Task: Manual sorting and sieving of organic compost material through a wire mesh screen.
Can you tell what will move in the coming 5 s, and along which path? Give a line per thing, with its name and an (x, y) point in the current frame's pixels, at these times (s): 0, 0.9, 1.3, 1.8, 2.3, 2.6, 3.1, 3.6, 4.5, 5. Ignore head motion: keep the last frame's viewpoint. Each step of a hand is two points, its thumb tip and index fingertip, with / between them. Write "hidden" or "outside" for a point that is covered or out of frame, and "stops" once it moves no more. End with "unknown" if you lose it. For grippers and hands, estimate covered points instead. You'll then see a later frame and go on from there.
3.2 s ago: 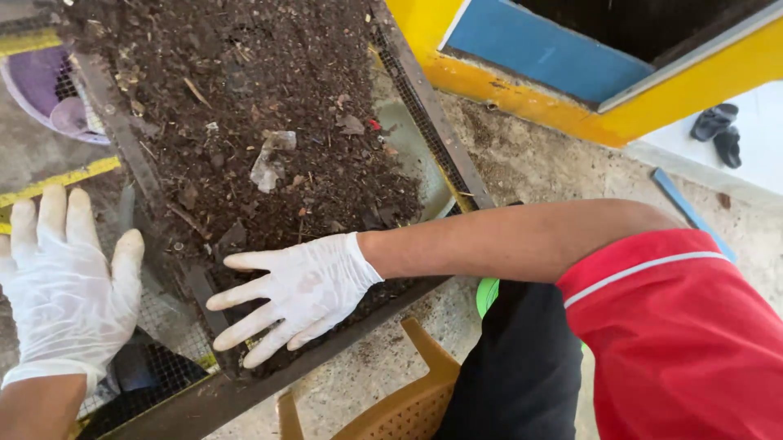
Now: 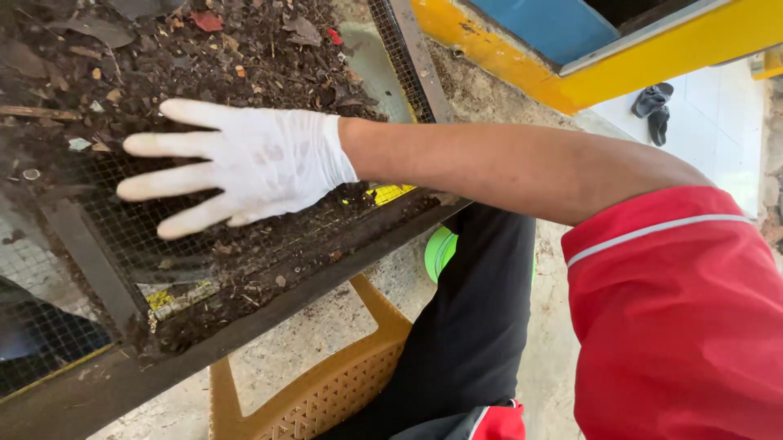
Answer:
pile of dark brown compost: (184, 86) (123, 110) (139, 45) outside outside outside outside outside (157, 50) outside
small brown piece of woody debris: (39, 112) (39, 112) (39, 112) (39, 112) hidden hidden hidden hidden hidden outside
right hand: (248, 243)/(163, 252) (267, 221)/(216, 242) (270, 251)/(192, 263) (188, 184)/(93, 140) (116, 168)/(20, 118) (130, 95)/(105, 60) (128, 136)/(86, 91) (100, 186)/(8, 147) (135, 154)/(115, 118) (162, 135)/(122, 64)

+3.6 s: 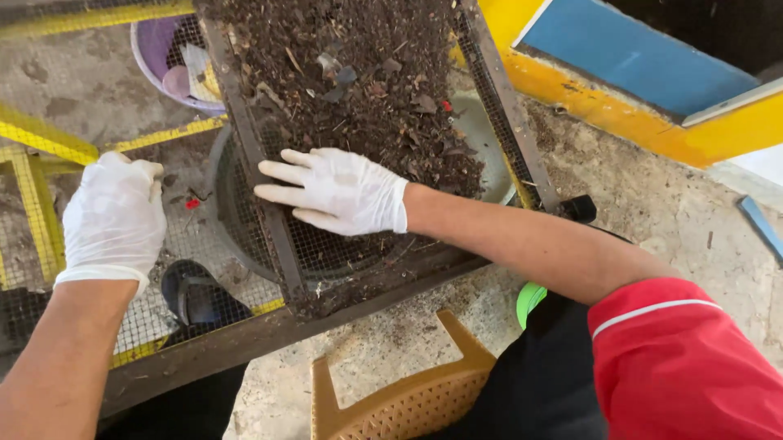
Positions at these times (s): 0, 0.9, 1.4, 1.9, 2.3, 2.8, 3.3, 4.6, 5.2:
pile of dark brown compost: (349, 104) (357, 134) (371, 102) (445, 75) (412, 90) (397, 110) (363, 115) (338, 122) (356, 95)
small brown piece of woody debris: hidden hidden (199, 212) (675, 215) hidden hidden hidden hidden hidden
left hand: (161, 188)/(160, 178) (220, 251)/(220, 228) (224, 214)/(212, 209) (708, 227)/(732, 214) (715, 297)/(714, 276) (179, 240)/(167, 220) (138, 217)/(65, 187) (99, 195)/(13, 164) (100, 198)/(12, 167)
right hand: (302, 211)/(268, 183) (329, 193)/(324, 171) (346, 183)/(339, 141) (457, 148)/(437, 112) (363, 178)/(357, 134) (375, 143)/(380, 91) (180, 64)/(160, 48) (266, 117)/(256, 67) (202, 53)/(191, 8)

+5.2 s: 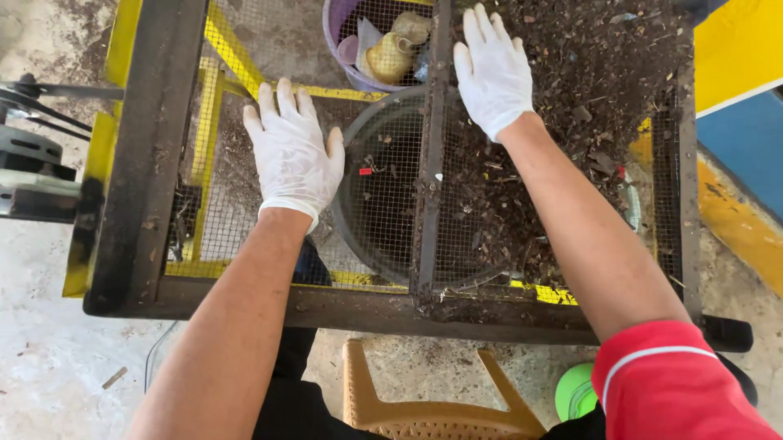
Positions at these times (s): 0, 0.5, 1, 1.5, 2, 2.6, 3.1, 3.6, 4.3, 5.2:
pile of dark brown compost: (569, 128) (568, 147) (569, 135) (569, 143) (558, 156) (585, 155) (548, 161) (546, 166) (545, 175) (550, 179)
left hand: (335, 133)/(295, 87) (334, 130)/(295, 82) (336, 131)/(297, 83) (334, 144)/(297, 100) (328, 146)/(298, 121) (337, 147)/(301, 98) (338, 148)/(305, 102) (339, 148)/(307, 102) (338, 146)/(305, 97) (339, 141)/(304, 98)
right hand: (461, 48)/(469, 9) (495, 87)/(514, 98) (469, 130)/(481, 110) (460, 62)/(471, 26) (488, 97)/(502, 97) (523, 148)/(532, 142) (676, 22)/outside (644, 31)/(651, 17) (642, 58)/(662, 20) (623, 98)/(632, 64)

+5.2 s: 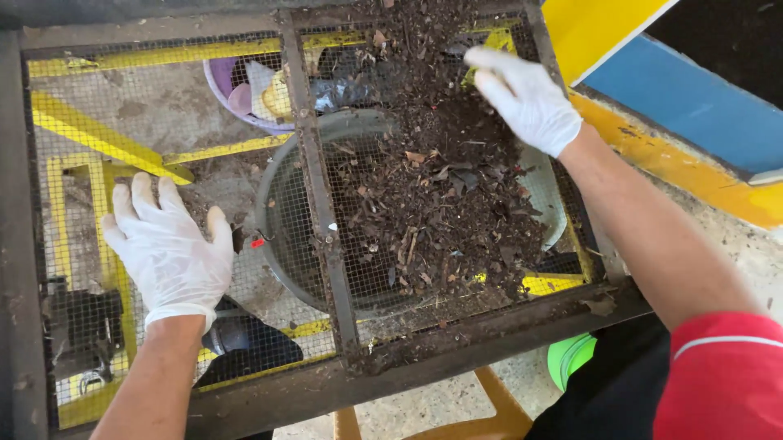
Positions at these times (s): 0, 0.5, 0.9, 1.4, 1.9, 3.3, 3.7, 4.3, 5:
pile of dark brown compost: (447, 177) (446, 171) (459, 161) (445, 166) (445, 172) (439, 184) (441, 181) (452, 176) (456, 176)
right hand: (478, 84)/(478, 48) (478, 97)/(470, 69) outside (420, 17)/outside outside (339, 22)/(358, 9) (315, 54)/(304, 26) (395, 60)/(390, 33) (410, 51)/(396, 11)

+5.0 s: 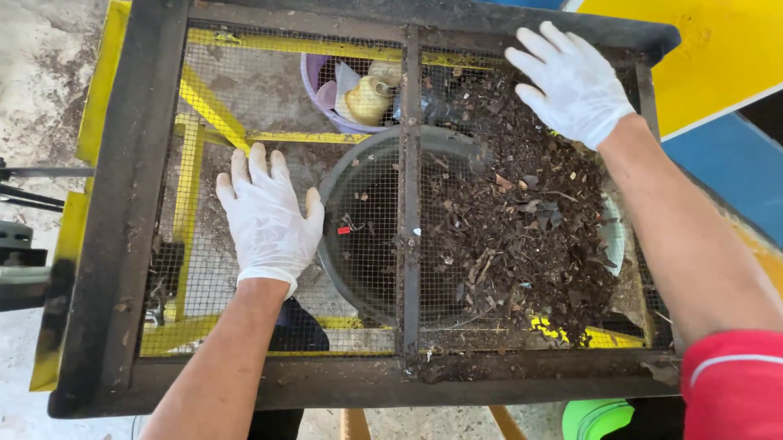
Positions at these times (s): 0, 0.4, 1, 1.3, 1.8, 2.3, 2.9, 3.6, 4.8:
pile of dark brown compost: (532, 214) (532, 207) (530, 214) (522, 219) (518, 211) (524, 218) (531, 210) (520, 224) (521, 243)
right hand: (520, 90)/(516, 52) (578, 75)/(606, 40) (552, 55)/(571, 52) (495, 50)/(525, 57) (417, 53)/(454, 57) (463, 88)/(453, 45) (566, 78)/(563, 58) (520, 164)/(502, 139) (481, 172)/(464, 145)

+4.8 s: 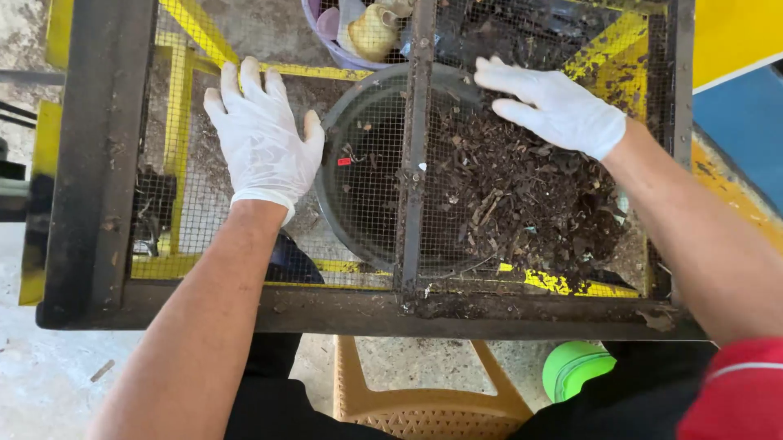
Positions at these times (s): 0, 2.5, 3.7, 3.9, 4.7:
pile of dark brown compost: (532, 183) (524, 174) (514, 150) (533, 142) (521, 163)
left hand: (310, 115)/(260, 70) (311, 105)/(261, 63) (293, 126)/(265, 97) (284, 127)/(257, 94) (309, 120)/(269, 77)
right hand: (498, 103)/(482, 71) (511, 74)/(531, 47) (495, 161)/(505, 115) (509, 272)/(517, 204) (501, 129)/(506, 81)

